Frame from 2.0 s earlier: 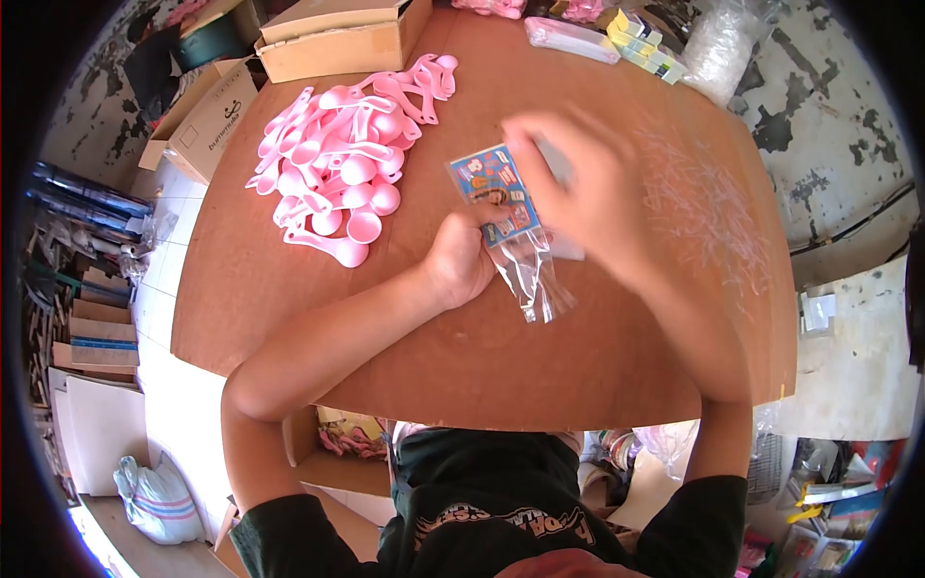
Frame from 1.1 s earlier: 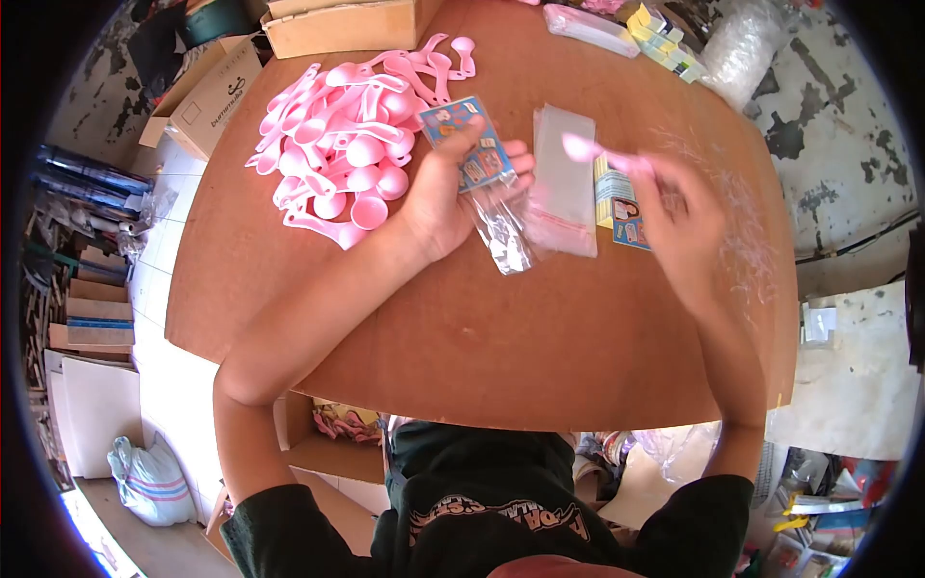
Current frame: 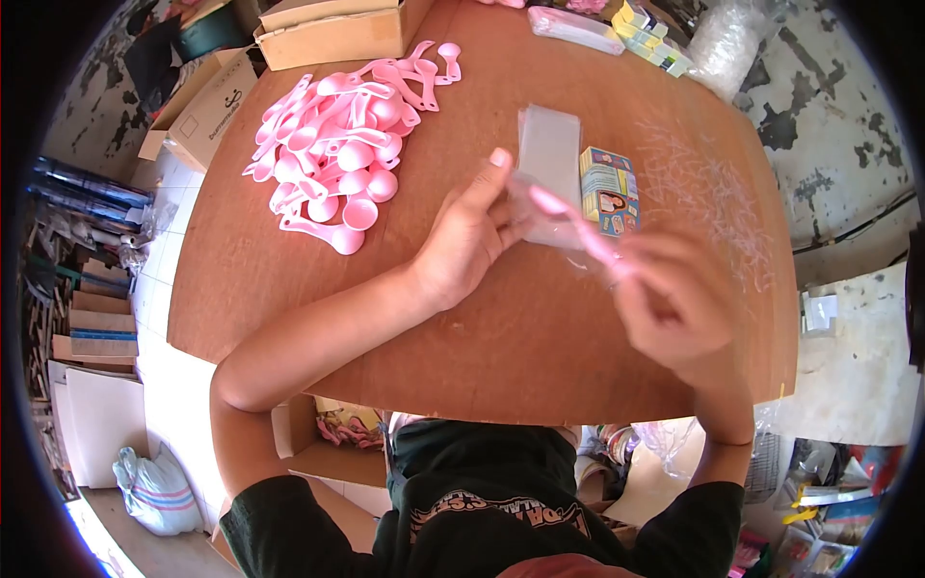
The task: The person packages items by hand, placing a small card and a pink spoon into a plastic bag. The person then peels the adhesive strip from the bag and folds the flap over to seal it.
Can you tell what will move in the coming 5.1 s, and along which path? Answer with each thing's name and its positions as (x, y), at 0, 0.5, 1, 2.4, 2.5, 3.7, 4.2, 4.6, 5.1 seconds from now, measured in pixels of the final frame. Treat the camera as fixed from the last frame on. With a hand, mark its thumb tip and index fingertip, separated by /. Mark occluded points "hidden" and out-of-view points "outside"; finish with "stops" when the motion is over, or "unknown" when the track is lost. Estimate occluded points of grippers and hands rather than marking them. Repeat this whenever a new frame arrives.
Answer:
clear plastic bag: (556, 224) (597, 259) (578, 319) (571, 305) (571, 306) (583, 277) (619, 213) (601, 256) (580, 283)
blue printed card with yellow back: (513, 206) (589, 296) (553, 365) (540, 347) (541, 349) (559, 307) (616, 230) (587, 280) (578, 304)
pink plastic spoon: (578, 227) (611, 272) (607, 324) (605, 310) (609, 313) (612, 278) (664, 226) (632, 250) (618, 260)
left hand: (505, 158)/(542, 174) (585, 262)/(606, 197) (599, 263)/(613, 241) (583, 268)/(595, 239) (582, 271)/(597, 241) (591, 240)/(592, 221) (599, 267)/(588, 154) (584, 286)/(594, 236) (555, 219)/(564, 222)
right hand: (624, 269)/(629, 256) (633, 221)/(621, 211) (646, 241)/(635, 224) (652, 249)/(655, 214) (638, 254)/(646, 216) (653, 270)/(643, 222) (661, 206)/(651, 195) (644, 232)/(628, 208) (621, 246)/(608, 234)

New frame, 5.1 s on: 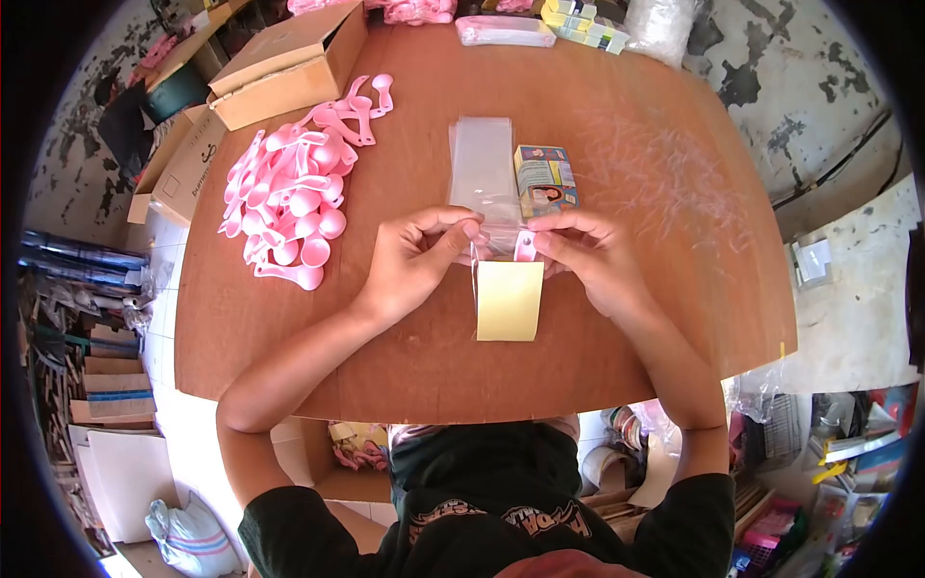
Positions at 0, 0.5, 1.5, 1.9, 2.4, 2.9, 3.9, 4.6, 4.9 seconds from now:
clear plastic bag: (507, 280) (502, 277) (495, 267) (397, 418) hidden hidden hidden hidden hidden
blue printed card with yellow back: (509, 301) (504, 296) (494, 279) (388, 422) hidden hidden hidden hidden hidden
pink plastic spoon: (525, 251) (517, 249) (513, 236) (427, 422) hidden hidden hidden hidden hidden
clear plastic bag: hidden hidden hidden (481, 182) (477, 186) (466, 188) (442, 201) stops
left hand: (469, 225)/(483, 226) (471, 240)/(480, 226) (469, 238)/(476, 214) (373, 419)/(410, 398) (441, 422)/(457, 391) (431, 213)/(425, 186) (470, 229)/(488, 213) stops
right hand: (542, 236)/(530, 228) (537, 240)/(525, 234) (527, 257)/(524, 235) (539, 245)/(537, 211) (491, 218)/(496, 209) (505, 208)/(497, 211) (568, 221)/(566, 202) (567, 223)/(561, 210) (571, 219)/(563, 212)

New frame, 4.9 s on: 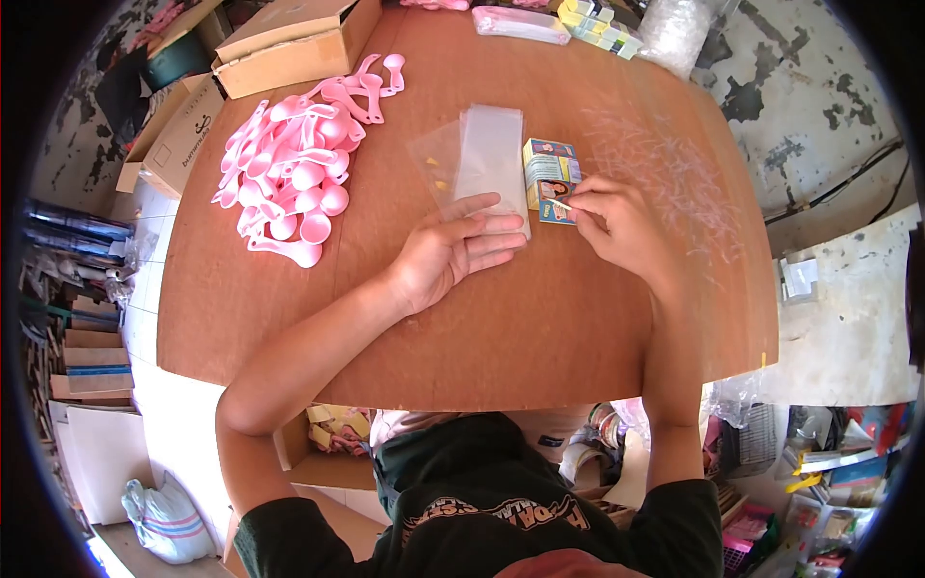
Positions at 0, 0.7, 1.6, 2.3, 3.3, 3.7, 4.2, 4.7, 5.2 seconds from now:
clear plastic bag: (455, 182) (452, 174) (421, 167) (423, 195) (435, 218) (426, 221) (468, 247) (461, 266) (448, 254)
blue printed card with yellow back: (561, 204) (557, 183) (517, 177) (524, 268) (490, 278) (510, 261) (483, 265) (481, 287) (463, 263)
left hand: (482, 216)/(498, 201) (482, 213)/(500, 198) (444, 183)/(464, 168) (468, 217)/(476, 232) (472, 229)/(491, 240) (470, 224)/(494, 231) (494, 254)/(508, 244) (465, 230)/(465, 203) (455, 222)/(460, 196)
right hand: (580, 216)/(573, 208) (586, 192)/(581, 181) (555, 190)/(545, 177) (537, 293)/(545, 271) (500, 306)/(506, 281) (515, 292)/(521, 272) (503, 296)/(503, 277) (494, 314)/(487, 282) (496, 303)/(487, 283)

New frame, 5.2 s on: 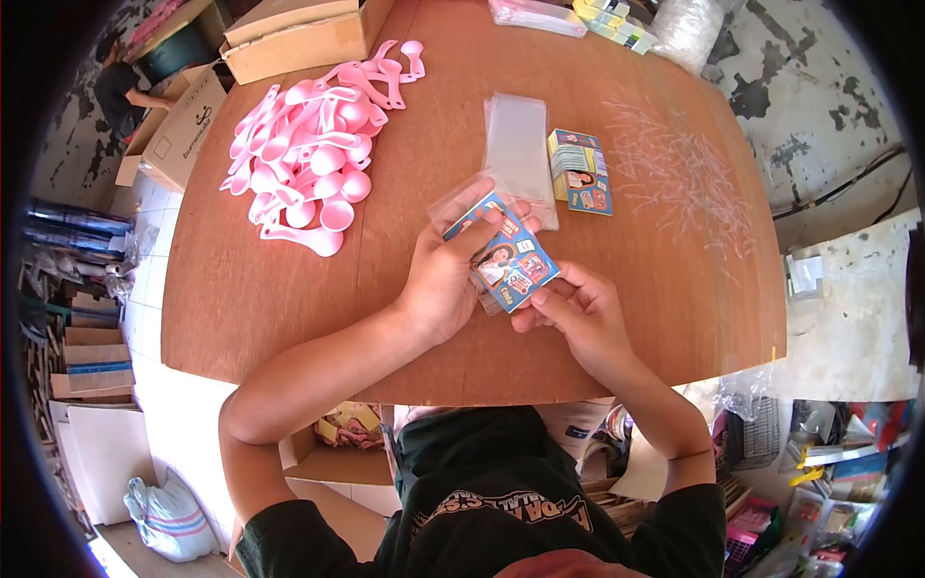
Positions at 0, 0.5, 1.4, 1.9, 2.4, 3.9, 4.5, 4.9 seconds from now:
clear plastic bag: (488, 243) (495, 265) (529, 310) (521, 324) (470, 322) (468, 316) (467, 312) (455, 312)
blue printed card with yellow back: (502, 253) (504, 259) (529, 301) (508, 308) (452, 293) (438, 286) (442, 284) (431, 287)
pink plastic spoon: (413, 59) (413, 59) (413, 59) (413, 59) (413, 59) (568, 379) (544, 369) (543, 370)
left hand: (496, 210)/(495, 184) (520, 256)/(537, 244) (538, 300)/(547, 268) (539, 324)/(546, 272) (466, 294)/(491, 255) (422, 259)/(461, 244) (428, 258)/(468, 244) (416, 261)/(454, 244)
right hand: (535, 294)/(523, 274) (536, 309)/(530, 294) (561, 346)/(553, 327) (551, 342)/(546, 336) (538, 380)/(528, 377) (607, 404)/(607, 405) (591, 388)/(581, 402) (582, 400)/(581, 401)

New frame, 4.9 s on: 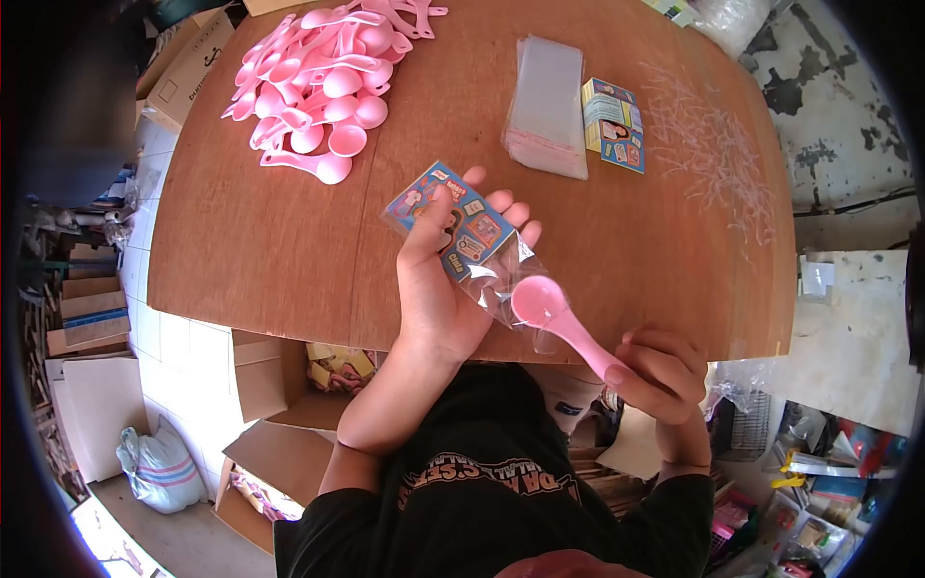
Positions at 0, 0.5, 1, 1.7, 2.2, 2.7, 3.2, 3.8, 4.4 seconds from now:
clear plastic bag: (474, 251) (506, 265) (660, 185) (611, 298) (588, 305) (592, 321) (596, 331) (608, 285) (622, 241)
blue printed card with yellow back: (449, 221) (482, 230) (634, 185) (588, 351) (559, 365) (562, 372) (579, 378) (588, 344) hidden
pink plastic spoon: (568, 327) (543, 301) (679, 189) (606, 273) (583, 287) (580, 320) (590, 336) (571, 309) (588, 256)
left hand: (436, 189)/(480, 176) (478, 203)/(518, 192) (475, 227)/(465, 169) (603, 277)/(597, 210) (588, 286)/(591, 233) (585, 272)/(597, 248) (582, 291)/(598, 265) (560, 277)/(573, 241) (580, 245)/(588, 226)
right hand: (603, 365)/(606, 367) (587, 338)/(583, 342) (700, 211)/(707, 182) (669, 211)/(668, 162) (680, 200)/(681, 170) (616, 252)/(609, 235) (627, 282)/(636, 261) (800, 176)/(784, 181) (633, 287)/(635, 188)

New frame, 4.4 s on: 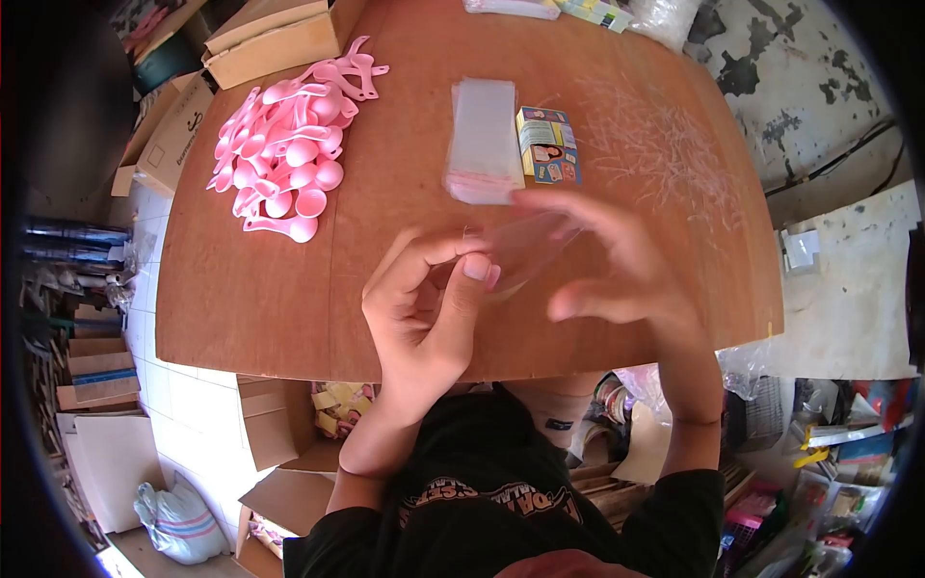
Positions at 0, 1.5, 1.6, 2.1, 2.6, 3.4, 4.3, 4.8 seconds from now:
clear plastic bag: (517, 253) (483, 304) (483, 310) (483, 322) (454, 349) hidden hidden hidden
blue printed card with yellow back: hidden (485, 334) (486, 341) (483, 349) (452, 371) hidden hidden hidden
pink plastic spoon: (488, 272) (462, 279) (460, 283) (459, 289) (426, 331) hidden hidden hidden
clear plastic bag: hidden hidden hidden hidden (464, 148) (476, 143) (441, 199) (416, 164)
left hand: (478, 263)/(483, 246) (436, 261)/(451, 240) (438, 269)/(454, 246) (424, 280)/(447, 276) (436, 361)/(418, 323) (472, 381)/(481, 339) (459, 181)/(475, 174) (453, 179)/(460, 161)
right hand: (538, 291)/(524, 204) (518, 257)/(504, 236) (521, 257)/(504, 244) (531, 271)/(507, 273) (489, 355)/(489, 281) (497, 156)/(495, 157) (526, 195)/(522, 182) (566, 180)/(563, 164)

